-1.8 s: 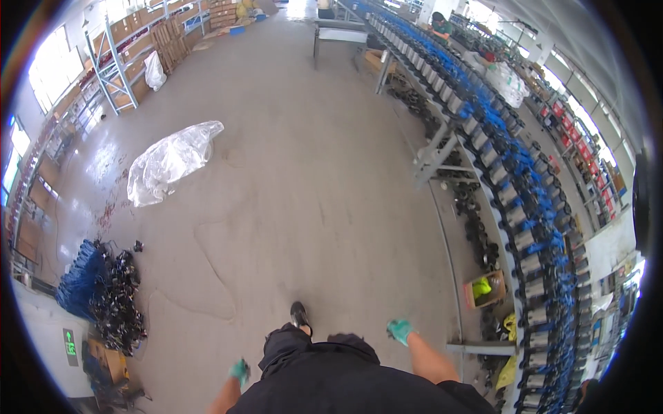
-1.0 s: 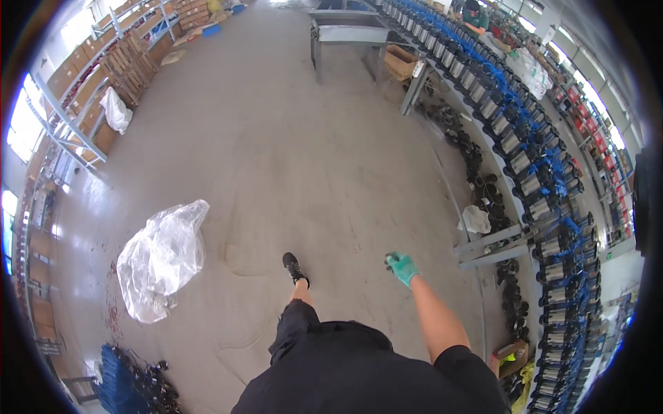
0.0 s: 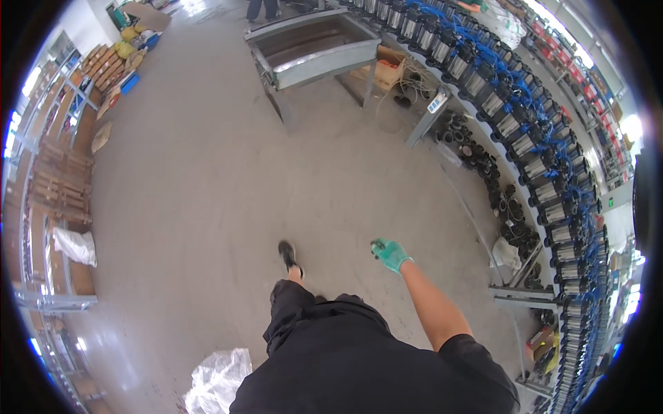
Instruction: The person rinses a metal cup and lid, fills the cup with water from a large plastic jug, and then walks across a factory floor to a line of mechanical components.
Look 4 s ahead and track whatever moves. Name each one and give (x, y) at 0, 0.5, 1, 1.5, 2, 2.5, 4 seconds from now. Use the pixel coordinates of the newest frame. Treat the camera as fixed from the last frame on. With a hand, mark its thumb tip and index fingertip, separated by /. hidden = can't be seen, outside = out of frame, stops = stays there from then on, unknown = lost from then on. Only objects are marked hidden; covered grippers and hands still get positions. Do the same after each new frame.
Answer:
left hand: (265, 351)/(272, 356) (234, 167)/(241, 177) (279, 158)/(282, 172) (288, 101)/(292, 113) (303, 118)/(305, 132) (305, 97)/(307, 110) (318, 233)/(323, 247)
right hand: (376, 248)/(374, 246) (416, 242)/(415, 248) (417, 138)/(416, 142) (430, 141)/(429, 147) (430, 138)/(427, 143) (432, 137)/(430, 142) (378, 112)/(382, 117)

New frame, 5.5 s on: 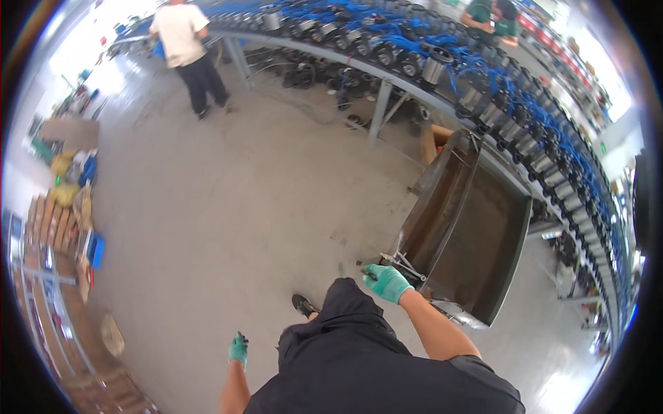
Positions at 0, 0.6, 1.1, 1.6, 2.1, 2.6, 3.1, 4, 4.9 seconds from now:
left hand: (238, 330)/(246, 335) (225, 169)/(225, 177) (242, 137)/(238, 149) (295, 109)/(291, 119) (291, 119)/(287, 128) (285, 114)/(283, 124) (274, 113)/(270, 121) (341, 106)/(335, 110) (499, 80)/(495, 89)
right hand: (368, 277)/(368, 271) (346, 216)/(347, 212) (370, 234)/(371, 233) (341, 187)/(342, 191) (269, 239)/(267, 243) (342, 218)/(340, 223) (344, 218)/(343, 220) (322, 254)/(321, 254) (349, 223)/(346, 226)

